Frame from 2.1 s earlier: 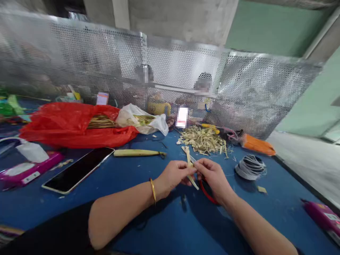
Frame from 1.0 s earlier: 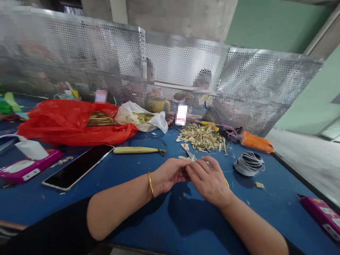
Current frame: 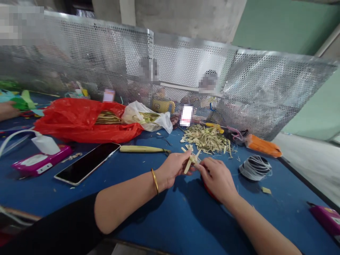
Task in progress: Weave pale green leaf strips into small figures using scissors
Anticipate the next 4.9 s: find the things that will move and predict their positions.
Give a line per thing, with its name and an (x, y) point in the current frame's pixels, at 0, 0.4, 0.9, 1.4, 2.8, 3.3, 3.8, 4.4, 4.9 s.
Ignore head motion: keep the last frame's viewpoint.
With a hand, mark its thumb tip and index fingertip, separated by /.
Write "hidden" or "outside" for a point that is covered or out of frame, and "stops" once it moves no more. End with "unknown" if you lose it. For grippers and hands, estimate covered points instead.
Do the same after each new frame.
thin woven leaf strips: (191, 159) (192, 159) (199, 180) (198, 172) (194, 158) (194, 162) (191, 158) (196, 166) (195, 173)
left hand: (197, 151)/(197, 161) (201, 159)/(197, 164) (206, 177)/(204, 185) (204, 168)/(202, 176) (201, 162)/(198, 157) (199, 162)/(195, 158) (195, 151)/(195, 159) (202, 160)/(199, 167) (205, 173)/(198, 177)
right hand: (196, 163)/(201, 171) (197, 168)/(200, 178) (197, 164)/(203, 172) (206, 153)/(203, 161) (192, 166)/(196, 178) (191, 172)/(197, 184) (200, 161)/(200, 167) (200, 157)/(201, 166) (200, 161)/(201, 167)

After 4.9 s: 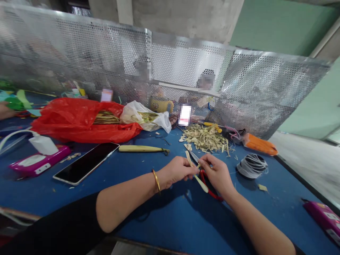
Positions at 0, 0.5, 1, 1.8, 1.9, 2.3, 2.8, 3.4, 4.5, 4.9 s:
thin woven leaf strips: (194, 171) (197, 172) (198, 163) (213, 153) stops
long tapered leaf with cut end: (142, 149) (142, 149) (142, 149) (183, 150) (190, 157) (192, 160) (195, 157) (195, 155) (183, 160) (183, 160)
left hand: (204, 172)/(197, 176) (203, 176)/(198, 183) (194, 153)/(193, 154) (186, 134)/(187, 135) (190, 141)/(191, 140) (199, 163)/(194, 157) (194, 156)/(191, 154) (190, 149)/(188, 146) (149, 123)/(149, 124) (146, 115)/(149, 117)
right hand: (199, 160)/(200, 166) (197, 161)/(201, 170) (204, 158)/(203, 163) (201, 157)/(199, 154) (193, 165)/(189, 165) (191, 167)/(197, 175) (197, 159)/(198, 166) (196, 160)/(197, 166) (189, 178)/(183, 168) (189, 181)/(182, 170)

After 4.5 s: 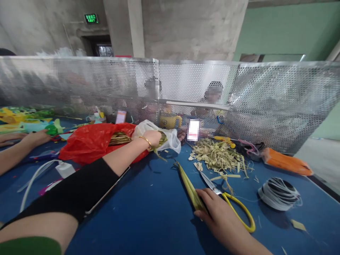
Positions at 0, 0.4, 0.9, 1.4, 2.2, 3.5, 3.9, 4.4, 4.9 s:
left hand: (157, 143)/(157, 144) (154, 135)/(157, 137) (154, 136)/(153, 134) (151, 131)/(150, 131) unknown
right hand: (199, 208)/(193, 194) (200, 212)/(191, 197) (200, 213)/(191, 198) (199, 213)/(192, 201) (199, 213)/(192, 201) (192, 172)/(195, 172) (199, 167)/(200, 154) (206, 161)/(209, 157) (192, 174)/(196, 175)

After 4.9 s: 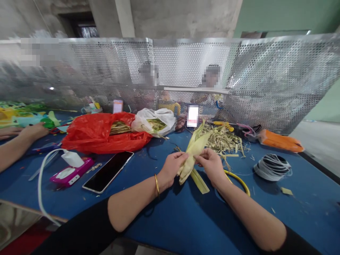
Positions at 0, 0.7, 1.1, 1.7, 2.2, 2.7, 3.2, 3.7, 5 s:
long pointed green husk leaf: (189, 150) (181, 146) (183, 144) (183, 142) (188, 147) (191, 152) (189, 156) (165, 146) (169, 152)
broad pale yellow husk leaf: (195, 151) (206, 150) (201, 148) (189, 152) (173, 146) stops
small square leaf piece: (286, 191) (286, 191) (286, 191) (286, 191) (286, 191) (286, 191) (286, 191) (286, 191) (203, 176)
left hand: (193, 153)/(192, 158) (183, 152)/(183, 150) (182, 146)/(185, 148) (185, 145)/(181, 147) (188, 151)/(187, 153) (190, 153)/(189, 156) (190, 152)/(187, 156) (167, 136)/(165, 133) (206, 174)/(204, 173)
right hand: (194, 155)/(198, 156) (207, 146)/(207, 143) (204, 147)/(206, 148) (194, 154)/(193, 152) (193, 154)/(194, 154) (194, 156)/(195, 157) (192, 158)/(193, 159) (263, 162)/(261, 164) (202, 171)/(207, 173)

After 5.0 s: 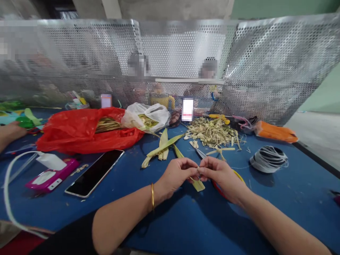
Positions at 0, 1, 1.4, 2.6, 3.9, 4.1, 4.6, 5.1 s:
small square leaf piece: (199, 172) (197, 168) (195, 168) (189, 163) (193, 165) (193, 164) (194, 166) (196, 166)
left hand: (201, 171)/(199, 169) (201, 167)/(196, 168) (199, 164)/(196, 168) (189, 158)/(188, 162) (200, 168)/(199, 171) stops
right hand: (197, 168)/(203, 170) (201, 169)/(201, 171) (201, 171)/(198, 173) (199, 176)/(196, 178) (200, 171)/(201, 176) (200, 172)/(197, 173) (201, 172)/(196, 171) (202, 169)/(199, 174)

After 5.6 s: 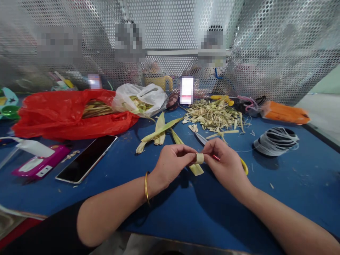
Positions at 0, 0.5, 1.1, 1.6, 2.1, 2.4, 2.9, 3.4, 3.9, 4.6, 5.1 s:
small square leaf piece: (200, 158) (200, 157) (192, 149) (196, 152) (196, 154) (193, 150) (196, 153) (194, 152) (196, 152) (196, 151) (201, 153)
left hand: (199, 156)/(199, 155) (201, 155)/(198, 156) (201, 152)/(196, 154) (202, 151)/(198, 153) (202, 151)/(198, 155) (199, 148)/(195, 156) (202, 151)/(198, 153) (201, 150)/(198, 154) (201, 152)/(198, 154) (199, 152)/(197, 155) (200, 155)/(199, 154)
right hand: (204, 155)/(205, 154) (202, 155)/(206, 152) (202, 155)/(198, 156) (203, 153)/(200, 156) (203, 153)/(204, 154) (202, 155)/(198, 157) (204, 152)/(202, 156) (204, 152)/(201, 154) (204, 151)/(202, 156) (203, 152)/(199, 155) (204, 152)/(206, 154)

